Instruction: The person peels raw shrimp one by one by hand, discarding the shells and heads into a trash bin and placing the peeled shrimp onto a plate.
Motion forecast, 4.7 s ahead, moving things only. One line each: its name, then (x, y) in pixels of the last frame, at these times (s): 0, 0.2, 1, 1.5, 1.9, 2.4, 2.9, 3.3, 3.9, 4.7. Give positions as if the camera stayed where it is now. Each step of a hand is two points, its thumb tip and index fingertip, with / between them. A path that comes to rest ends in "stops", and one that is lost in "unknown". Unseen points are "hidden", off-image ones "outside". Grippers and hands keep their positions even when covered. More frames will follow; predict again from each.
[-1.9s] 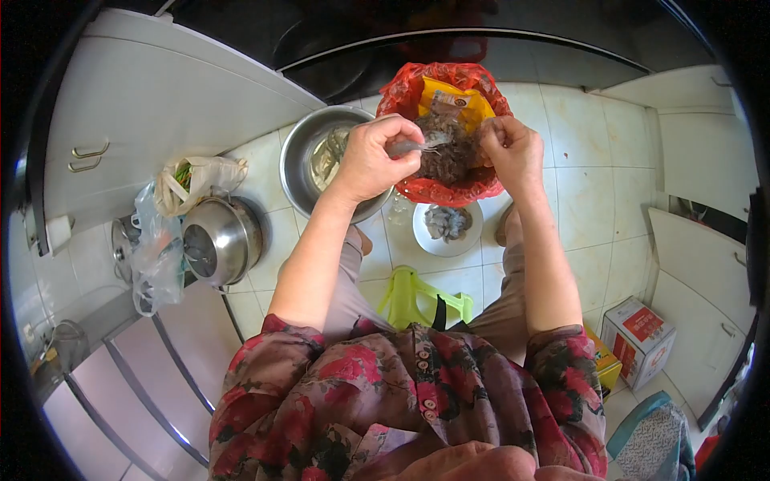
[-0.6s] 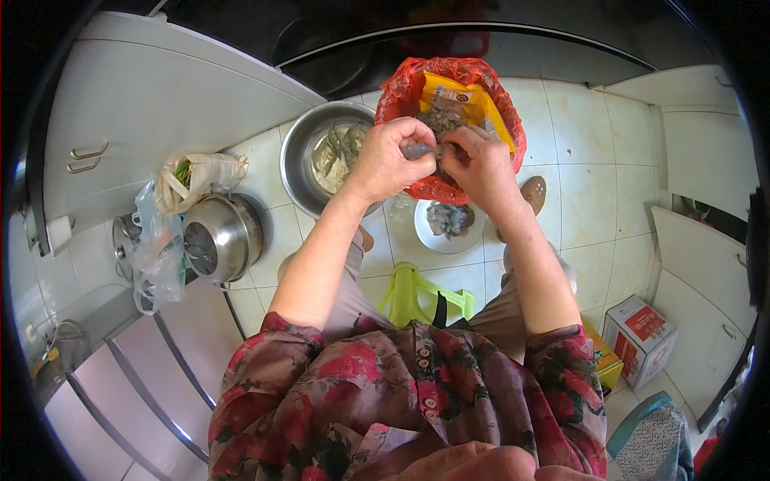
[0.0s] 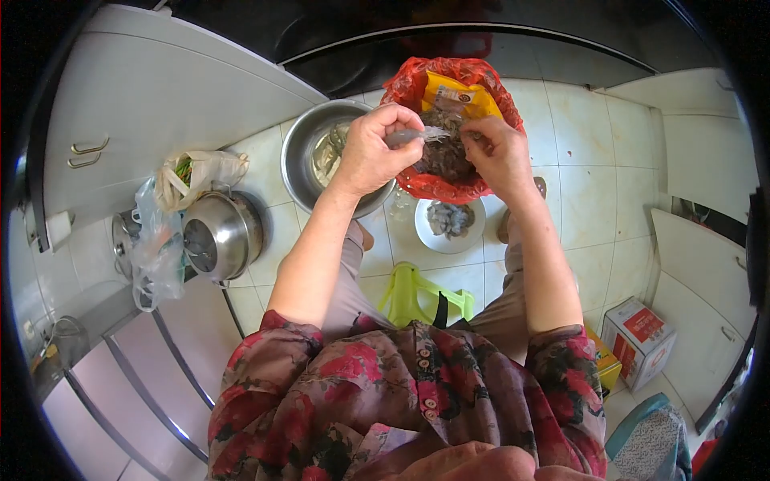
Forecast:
raw gray shrimp: (417, 136) (418, 134) (446, 131) (440, 131) (438, 146) (436, 155) (440, 157) (439, 161) (441, 173) (438, 171)
left hand: (420, 144)/(420, 132) (418, 143)/(417, 131) (430, 134)/(442, 126) (438, 130)/(452, 123) (440, 136)/(450, 135) (439, 133)/(434, 153) (444, 132)/(441, 149) (445, 140)/(446, 147) (444, 129)/(449, 125) (440, 124)/(451, 122)
right hand: (470, 143)/(467, 130) (465, 153)/(461, 132) (466, 128)/(459, 129) (456, 149)/(454, 141) (449, 154)/(452, 153) (440, 165)/(450, 167) (449, 164)/(455, 165) (449, 164)/(453, 166) (450, 167)/(449, 167) (449, 166)/(445, 167)

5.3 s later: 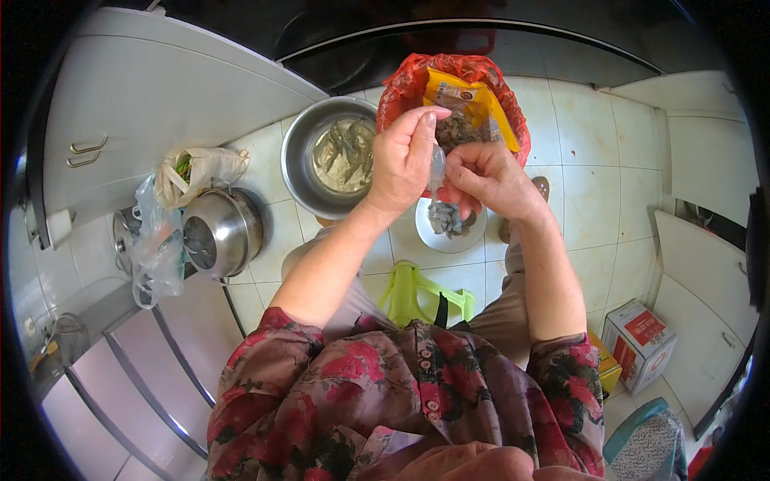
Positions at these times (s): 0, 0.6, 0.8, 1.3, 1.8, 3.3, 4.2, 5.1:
raw gray shrimp: (436, 166) (454, 129) (455, 131) (447, 128) (429, 122) (431, 157) (442, 173) (439, 161)
left hand: (432, 116)/(444, 114) (454, 131)/(467, 122) (453, 145)/(466, 136) (442, 143)/(453, 142) (422, 130)/(434, 132) (429, 149)/(429, 171) (437, 162)/(449, 168) (433, 154)/(452, 141)
right hand: (449, 169)/(449, 185) (464, 144)/(463, 158) (458, 151)/(456, 158) (451, 152)/(451, 151) (462, 145)/(463, 144) (444, 162)/(451, 163) (456, 179)/(456, 172) (445, 154)/(448, 158)

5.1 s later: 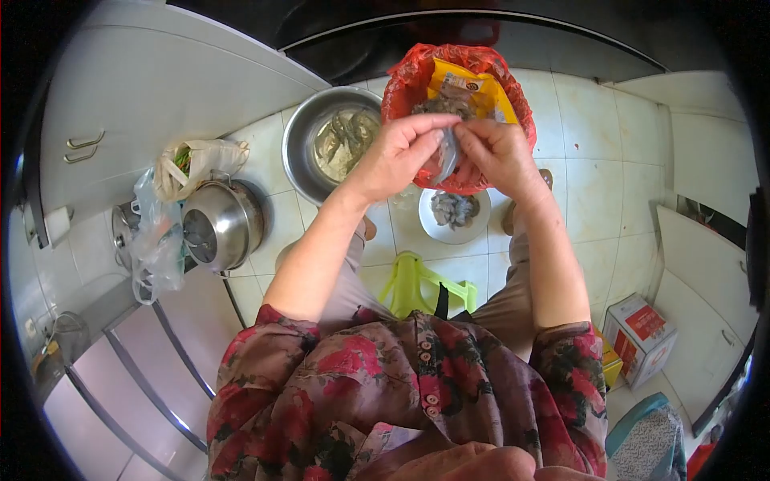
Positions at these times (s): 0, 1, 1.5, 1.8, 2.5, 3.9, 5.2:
raw gray shrimp: (448, 152) (432, 145) (431, 140) (438, 145) (443, 148) (454, 131) (428, 131)
left hand: (442, 144)/(461, 131) (439, 147)/(446, 150) (438, 144)/(448, 143) (442, 149)/(452, 146) (446, 155)/(458, 141) (450, 148)/(443, 143) (446, 141)/(457, 109)
right hand: (454, 145)/(457, 148) (445, 162)/(457, 158) (454, 156)/(458, 157) (461, 157)/(458, 154) (477, 138)/(473, 140) (465, 142)/(469, 137) (477, 136)/(478, 135)

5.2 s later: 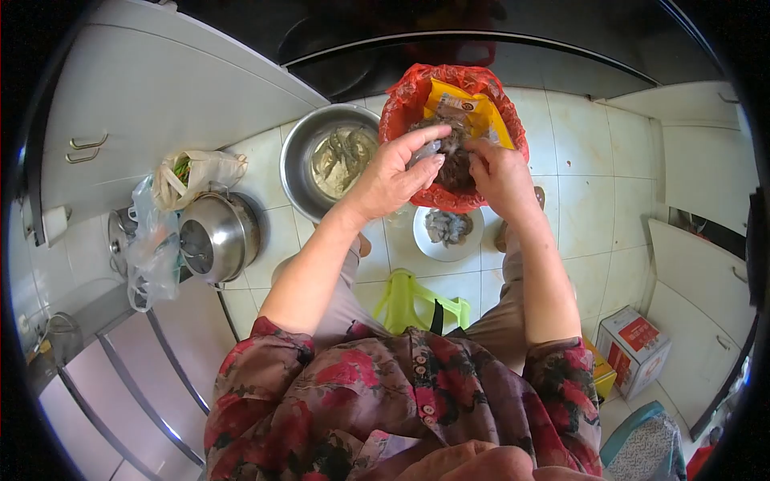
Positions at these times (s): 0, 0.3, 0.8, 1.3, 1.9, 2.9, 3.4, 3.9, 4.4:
raw gray shrimp: (425, 152) (432, 164) (446, 149) (439, 161) (439, 182) (451, 176) (454, 160) (448, 157) (445, 135)
left hand: (442, 162)/(452, 130) (438, 178)/(443, 122) (426, 147)/(441, 142) (431, 148)/(447, 148) (441, 163)/(459, 157) (439, 174)/(445, 158) (439, 160)/(443, 142) (443, 162)/(455, 136) (445, 154)/(443, 141)
right hand: (471, 156)/(472, 155) (454, 158)/(450, 152) (469, 152)/(466, 149) (452, 166)/(448, 152) (453, 177)/(451, 172) (469, 155)/(463, 165) (475, 147)/(468, 153) (465, 152)/(460, 159) (451, 157)/(450, 158)

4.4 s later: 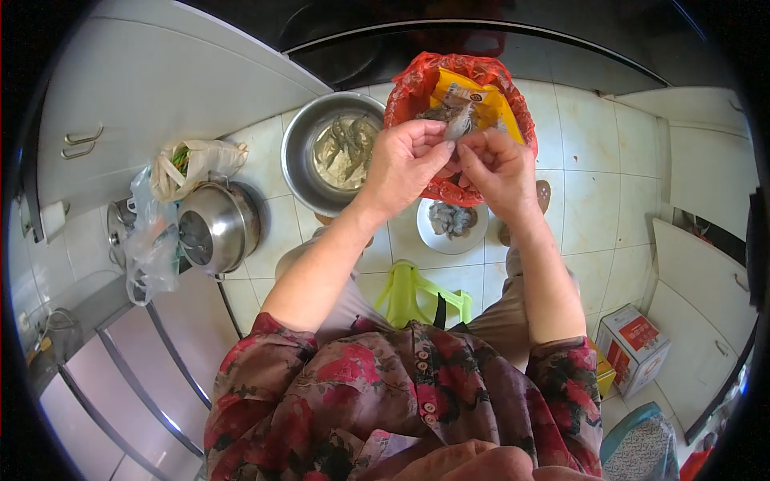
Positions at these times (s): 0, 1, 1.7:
raw gray shrimp: (456, 127) (452, 135) (431, 114)
left hand: (456, 148)/(453, 134) (448, 141)/(453, 130) (425, 119)/(429, 113)
right hand: (462, 151)/(461, 151) (477, 144)/(476, 144) (474, 149)/(473, 134)

